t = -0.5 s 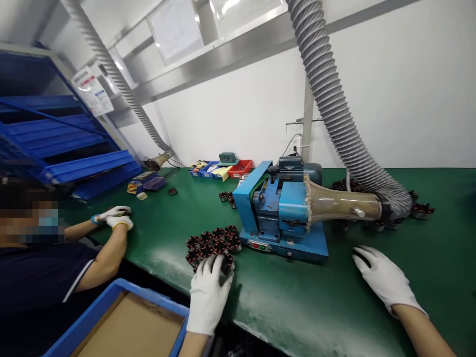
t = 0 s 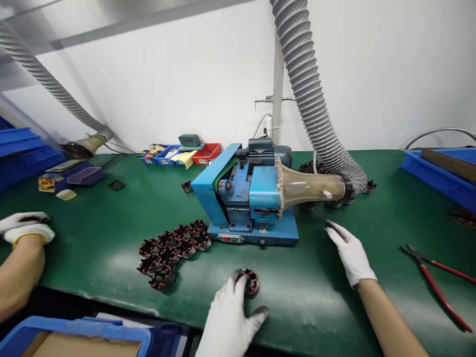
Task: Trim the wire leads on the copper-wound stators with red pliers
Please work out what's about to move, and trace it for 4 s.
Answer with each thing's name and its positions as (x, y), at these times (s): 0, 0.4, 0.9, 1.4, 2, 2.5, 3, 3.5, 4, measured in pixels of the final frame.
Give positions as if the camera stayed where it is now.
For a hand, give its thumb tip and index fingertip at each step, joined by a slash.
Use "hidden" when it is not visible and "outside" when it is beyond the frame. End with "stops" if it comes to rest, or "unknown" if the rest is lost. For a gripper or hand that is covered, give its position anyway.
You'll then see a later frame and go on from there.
copper-wound black stator: (249, 284) (277, 284) (280, 289) (281, 291) (276, 291) (280, 295) (276, 296) (276, 291) (277, 290)
left hand: (252, 304)/(245, 276) (271, 301)/(266, 259) (281, 303)/(273, 265) (269, 295)/(277, 266) (274, 299)/(266, 270) (284, 307)/(275, 268) (296, 342)/(271, 258) (280, 299)/(284, 293) (281, 296)/(287, 296)
right hand: (328, 230)/(324, 223) (276, 280)/(275, 267) (316, 254)/(316, 258) (279, 294)/(273, 292) (301, 292)/(304, 299) (296, 288)/(284, 286) (293, 308)/(278, 272) (285, 292)/(289, 308) (303, 283)/(300, 280)

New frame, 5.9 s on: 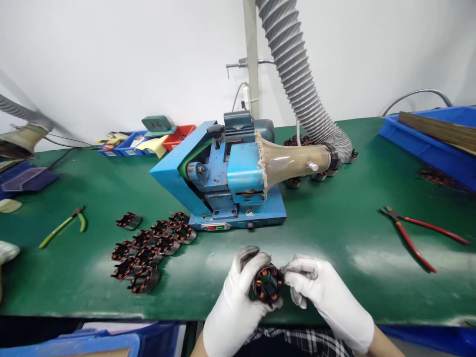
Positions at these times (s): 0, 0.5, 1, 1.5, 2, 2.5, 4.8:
copper-wound black stator: (267, 284) (262, 283) (269, 279) (272, 271) (281, 275) (282, 278) (320, 191)
red-handled cutting pliers: (408, 228) (408, 228) (408, 228) (403, 226) (344, 291) (316, 311) (410, 221)
left hand: (264, 294)/(266, 258) (260, 295)/(271, 274) (269, 289)/(275, 266) (277, 282)/(285, 267) (281, 274)/(285, 279) (280, 275)/(285, 278) unknown
right hand: (282, 273)/(282, 284) (282, 271)/(282, 282) (286, 277)/(284, 283) (380, 222)/(403, 215) (333, 287)/(331, 286) (306, 316)/(309, 325) (361, 219)/(362, 216)

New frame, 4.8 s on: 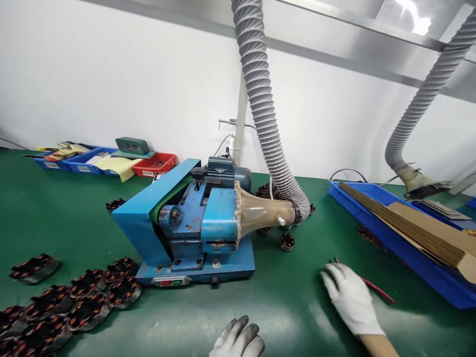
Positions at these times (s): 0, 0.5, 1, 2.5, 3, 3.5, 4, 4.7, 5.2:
copper-wound black stator: (287, 241) (273, 239) hidden hidden hidden hidden hidden hidden hidden
copper-wound black stator: (124, 293) (124, 293) (143, 316) outside (229, 356) outside outside outside (232, 355)
right hand: (321, 275)/(322, 270) (272, 247)/(272, 237) unknown

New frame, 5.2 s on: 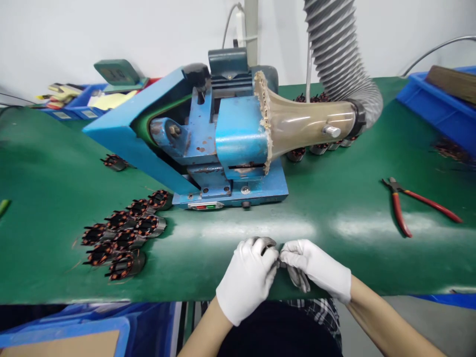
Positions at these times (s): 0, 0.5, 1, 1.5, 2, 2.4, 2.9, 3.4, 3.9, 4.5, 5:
copper-wound black stator: (269, 252) (267, 251) (267, 250) (261, 257) (267, 274) (269, 271) (261, 269) (262, 266) (257, 263) (270, 252) (271, 255)
red-handled cutting pliers: (405, 199) (405, 199) (405, 199) (405, 199) (405, 199) (405, 199) (405, 199) (405, 199) (405, 199) (403, 200) (313, 285)
left hand: (272, 263)/(278, 256) (272, 260)/(278, 258) (272, 260)/(278, 256) (264, 271)/(260, 240) (264, 281)/(264, 255) (270, 289)/(277, 266) (276, 304)/(278, 285) (266, 292)/(280, 283) (259, 274)/(261, 248) (273, 259)/(278, 258) (272, 257)/(278, 260)
right hand: (277, 255)/(287, 269) (290, 258)/(283, 257) (292, 258)/(281, 261) (292, 251)/(273, 246) (288, 261)/(292, 278) (289, 263)/(292, 281) (288, 275)/(289, 290) (284, 260)/(285, 275) (293, 257)/(282, 262) (378, 187)/(403, 194) (308, 302)/(307, 302)

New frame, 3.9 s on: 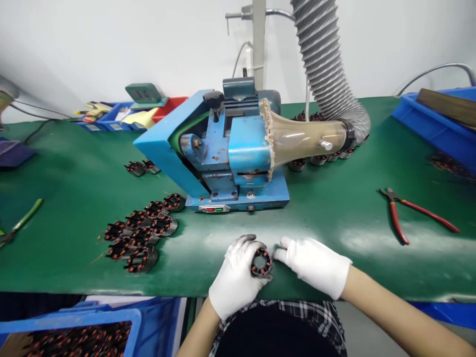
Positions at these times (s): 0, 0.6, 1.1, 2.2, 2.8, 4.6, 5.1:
copper-wound black stator: (260, 262) (272, 254) (274, 259) (247, 249) (249, 252) (337, 164) (337, 164)
copper-wound black stator: (164, 226) (164, 226) (164, 226) (164, 226) (164, 226) (232, 244) (268, 253)
red-handled cutting pliers: (402, 208) (399, 208) (313, 286) (372, 213) (361, 216) (350, 216) (350, 216)
left hand: (263, 274)/(264, 249) (275, 259)/(280, 259) (274, 258)/(280, 261) (247, 258)/(245, 253) (252, 251)/(249, 244) (216, 253)/(226, 244) (266, 264)/(265, 233)
right hand: (294, 259)/(284, 263) (374, 196)/(399, 203) (308, 301)/(307, 303) (369, 199)/(368, 199) (343, 213)/(357, 214) (295, 231)/(286, 223) (273, 246)/(273, 243)

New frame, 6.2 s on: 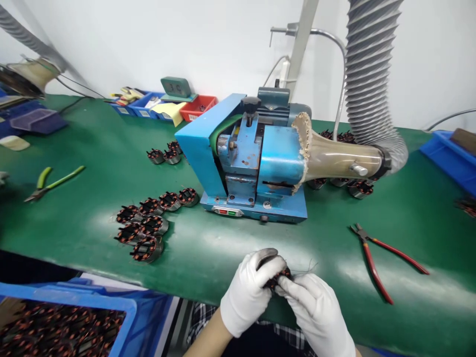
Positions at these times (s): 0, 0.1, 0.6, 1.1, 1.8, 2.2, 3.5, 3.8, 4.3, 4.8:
copper-wound black stator: (277, 273) (277, 273) (276, 271) (274, 270) (272, 271) (282, 277) (282, 261) (282, 266) (279, 276) (289, 292)
left hand: (275, 275)/(284, 261) (275, 274)/(285, 262) (268, 273)/(282, 258) (280, 284)/(276, 255) (278, 284)/(274, 244) (294, 303)/(285, 238) (283, 274)/(289, 277) (282, 275)/(290, 273) (283, 292)/(284, 259) (286, 312)/(309, 306)
right hand: (291, 287)/(279, 282) (290, 285)/(279, 281) (296, 291)/(284, 282) (308, 273)/(302, 277) (327, 274)/(309, 264) (286, 284)/(271, 250) (328, 265)/(323, 262) (300, 276)/(289, 276) (310, 276)/(294, 275) (312, 282)/(308, 296)

